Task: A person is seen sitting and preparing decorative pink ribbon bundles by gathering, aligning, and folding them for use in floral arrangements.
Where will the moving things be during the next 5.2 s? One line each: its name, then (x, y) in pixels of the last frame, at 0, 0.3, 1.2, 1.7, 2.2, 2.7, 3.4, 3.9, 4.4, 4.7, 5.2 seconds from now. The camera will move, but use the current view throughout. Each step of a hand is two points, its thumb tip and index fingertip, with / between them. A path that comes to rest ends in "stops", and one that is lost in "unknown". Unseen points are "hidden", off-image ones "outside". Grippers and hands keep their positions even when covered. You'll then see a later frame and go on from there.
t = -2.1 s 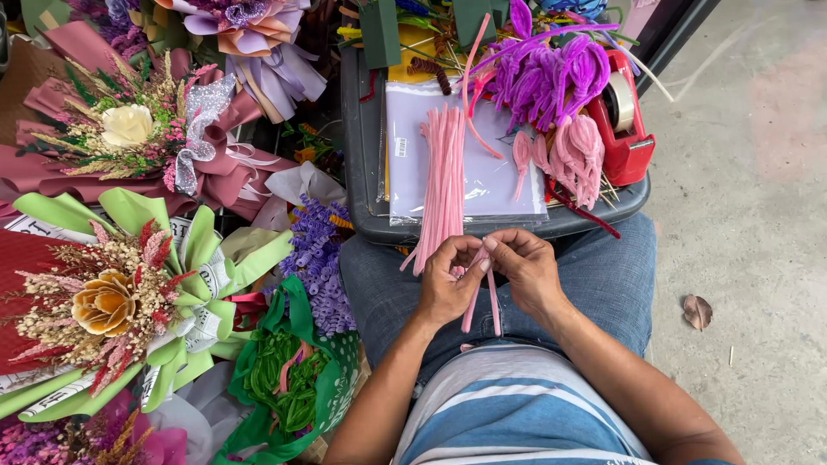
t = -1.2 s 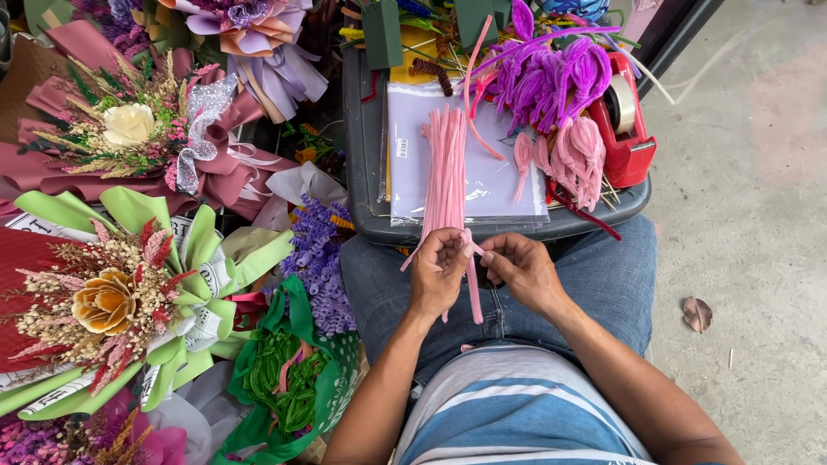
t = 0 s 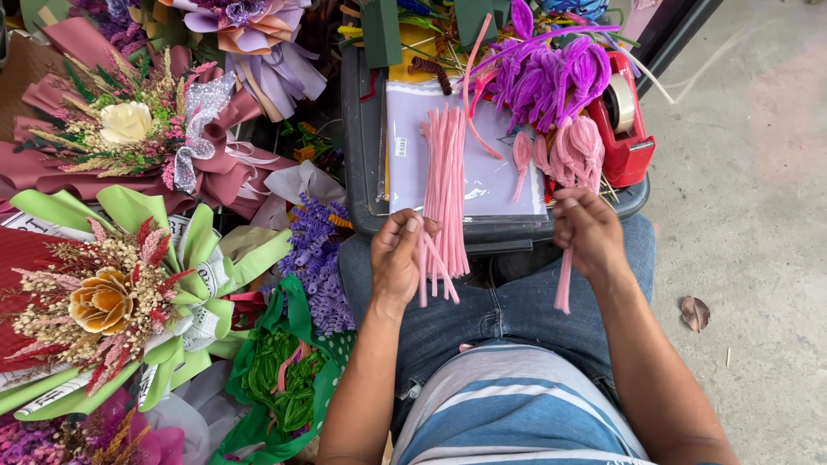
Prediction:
small bunch of folded pink pipe cleaners: (430, 258) (458, 268) (476, 269) (482, 258) (477, 259) (477, 244) (476, 255) (476, 248) (479, 252) (478, 252) (467, 245)
left hand: (412, 222)/(413, 215) (455, 223)/(456, 218) (472, 260)/(482, 264) (470, 257)/(477, 262) (474, 258)/(483, 263) (464, 258)/(468, 263) (470, 257)/(478, 257) (467, 253)/(476, 252) (474, 253)/(482, 261) (474, 256)/(469, 282) (464, 252)/(463, 274)
right hand: (569, 199)/(562, 191) (464, 267)/(457, 260) (479, 243)/(480, 246) (489, 244)/(489, 250) (486, 240)/(489, 245) (481, 252)/(478, 243) (486, 265)/(480, 262) (491, 249)/(488, 253) (486, 242)/(483, 246) (484, 238)/(483, 244) (469, 238)/(470, 239)

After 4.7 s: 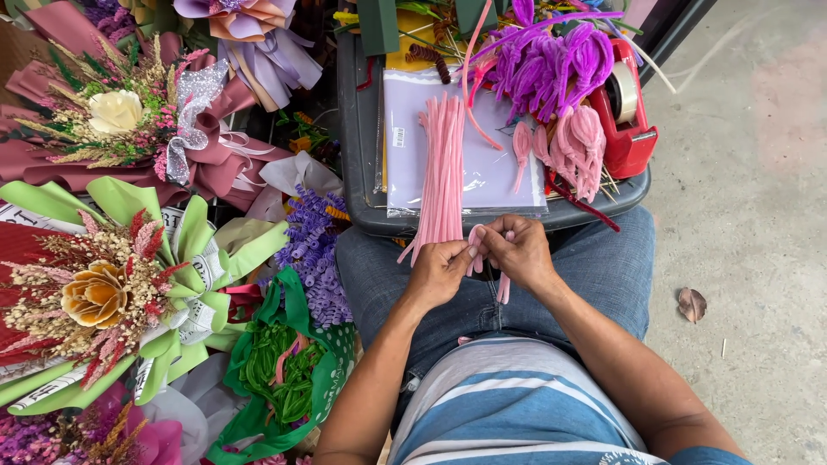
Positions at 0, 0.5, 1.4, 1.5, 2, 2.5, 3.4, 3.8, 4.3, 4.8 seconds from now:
small bunch of folded pink pipe cleaners: (477, 244) (466, 237) (460, 230) (461, 229) (456, 238) (461, 247) (509, 261) (497, 231) (478, 245) (489, 245)
left hand: (473, 249)/(468, 275) (463, 244)/(462, 267) (458, 215)/(472, 208) (451, 214)/(472, 205) (441, 215)/(457, 212) (455, 213)/(474, 218) (477, 243)/(488, 235) (480, 255)/(489, 251) (469, 253)/(475, 257) (480, 251)/(486, 254)
right hand: (483, 231)/(482, 237) (468, 231)/(469, 232) (471, 245)/(471, 249) (469, 246)/(465, 252) (463, 251)/(465, 277) (469, 246)/(465, 259) (515, 191)/(495, 201) (502, 206)/(522, 169) (488, 247)/(489, 252) (497, 235)/(495, 233)

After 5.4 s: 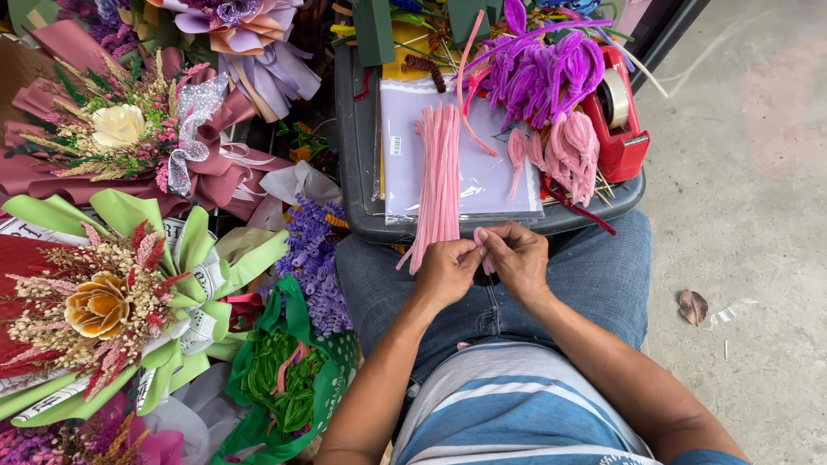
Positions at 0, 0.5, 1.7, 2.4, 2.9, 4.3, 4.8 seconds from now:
small bunch of folded pink pipe cleaners: (483, 247) (475, 254) (476, 247) (462, 239) (461, 242) (448, 266) (436, 275)
left hand: (478, 253)/(485, 256) (468, 257)/(470, 267) (476, 251)/(477, 256) (464, 239)/(468, 250) (458, 228)/(461, 235) (452, 248)/(462, 257) (423, 254)/(439, 248)
right hand: (484, 231)/(484, 232) (475, 248)/(476, 241) (479, 233)/(479, 238) (469, 251)/(474, 274) (475, 254)/(480, 276) (454, 277)/(456, 293) (454, 207)/(461, 210)

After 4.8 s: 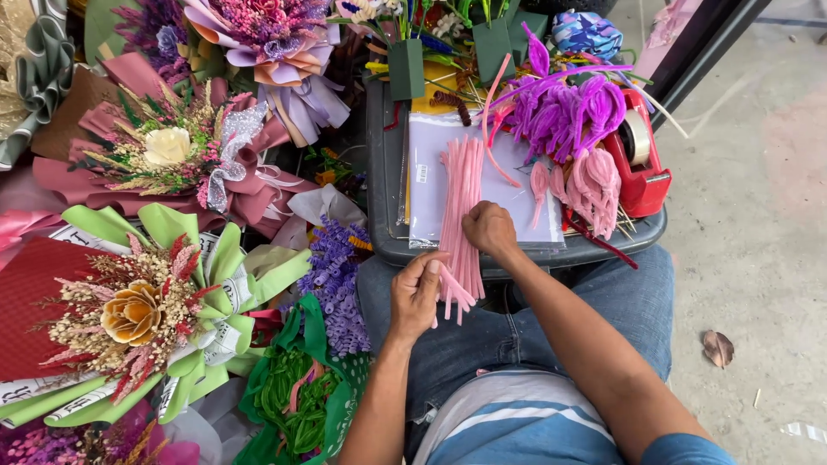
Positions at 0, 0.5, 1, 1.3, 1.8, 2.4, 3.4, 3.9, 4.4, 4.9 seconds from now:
small bunch of folded pink pipe cleaners: (448, 284) (449, 264) (455, 261) (457, 257) (457, 258) (460, 257) (446, 247) (477, 255) (475, 261) (479, 266)
single long pink pipe cleaner: (476, 222) (514, 215) (502, 244) (497, 248) (486, 249) (505, 245) (501, 249) (488, 254) (472, 243) (481, 255)
left hand: (436, 263)/(451, 257) (445, 243)/(459, 235) (460, 242)/(466, 225) (463, 246)/(454, 228) (474, 250)/(463, 234) (464, 251)/(466, 245) (437, 228)/(443, 223) (482, 239)/(488, 225) (484, 251)/(480, 248) (481, 262)/(486, 261)
right hand: (465, 220)/(472, 223) (508, 198)/(506, 195) (474, 266)/(477, 262) (470, 270)/(473, 257) (467, 281)/(469, 266) (480, 266)/(484, 259) (491, 271)/(483, 262) (487, 269)/(479, 274) (493, 261)/(485, 271) (493, 260)/(490, 261)

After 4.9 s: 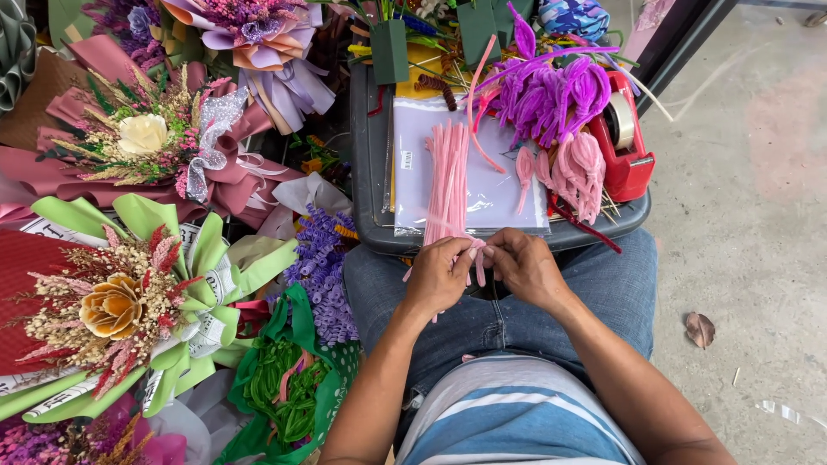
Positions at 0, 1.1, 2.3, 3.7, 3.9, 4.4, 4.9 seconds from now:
small bunch of folded pink pipe cleaners: (474, 257) (459, 297) (482, 277) (472, 260) (477, 260) (479, 266) (482, 274)
single long pink pipe cleaner: (476, 247) (455, 275) (479, 252) (473, 238) (474, 238) (476, 244) (478, 254)
left hand: (476, 253)/(480, 252) (428, 214)/(448, 199) (458, 250)/(461, 249) (466, 244)/(467, 239) (474, 245)/(477, 250) (471, 249)/(473, 260) (471, 260)/(474, 269)
right hand: (489, 251)/(486, 252) (461, 278)/(457, 282) (485, 252)/(482, 259) (484, 245)/(478, 247) (488, 244)/(482, 243) (486, 251)/(478, 244) (485, 257)/(479, 254)

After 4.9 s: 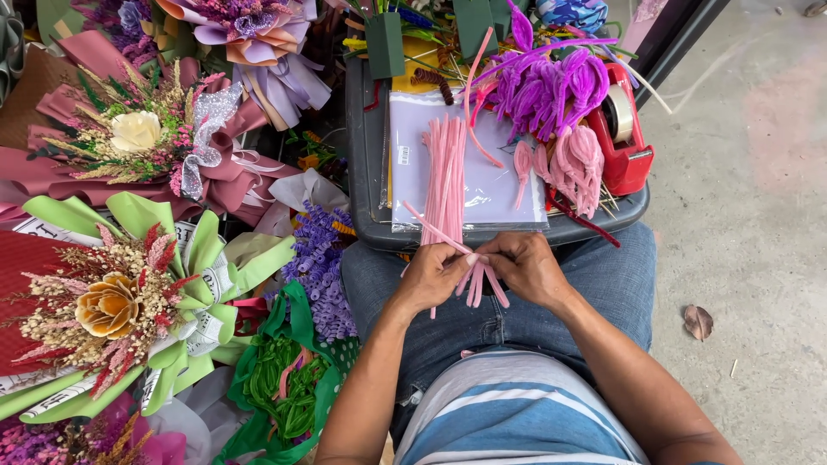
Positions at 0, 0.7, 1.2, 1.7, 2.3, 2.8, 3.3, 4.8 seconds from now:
small bunch of folded pink pipe cleaners: (479, 275) (476, 267) (473, 256) (474, 277) (482, 284) (478, 287) (448, 282) (469, 315)
single long pink pipe cleaner: (476, 256) (474, 250) (474, 245) (474, 260) (477, 267) (479, 266) (461, 265) (479, 280)
left hand: (469, 261)/(472, 270) (471, 260)/(471, 266) (472, 253)/(472, 255) (464, 267)/(466, 275) (476, 275)/(472, 289) (483, 265)/(477, 286) (459, 264)/(459, 282) (490, 309)/(477, 320)
right hand: (483, 258)/(477, 255) (484, 259)/(482, 252) (486, 251)/(483, 245) (479, 264)/(475, 260) (485, 271)/(480, 266) (485, 265)/(482, 259) (542, 265)/(539, 255) (475, 242)/(470, 236)

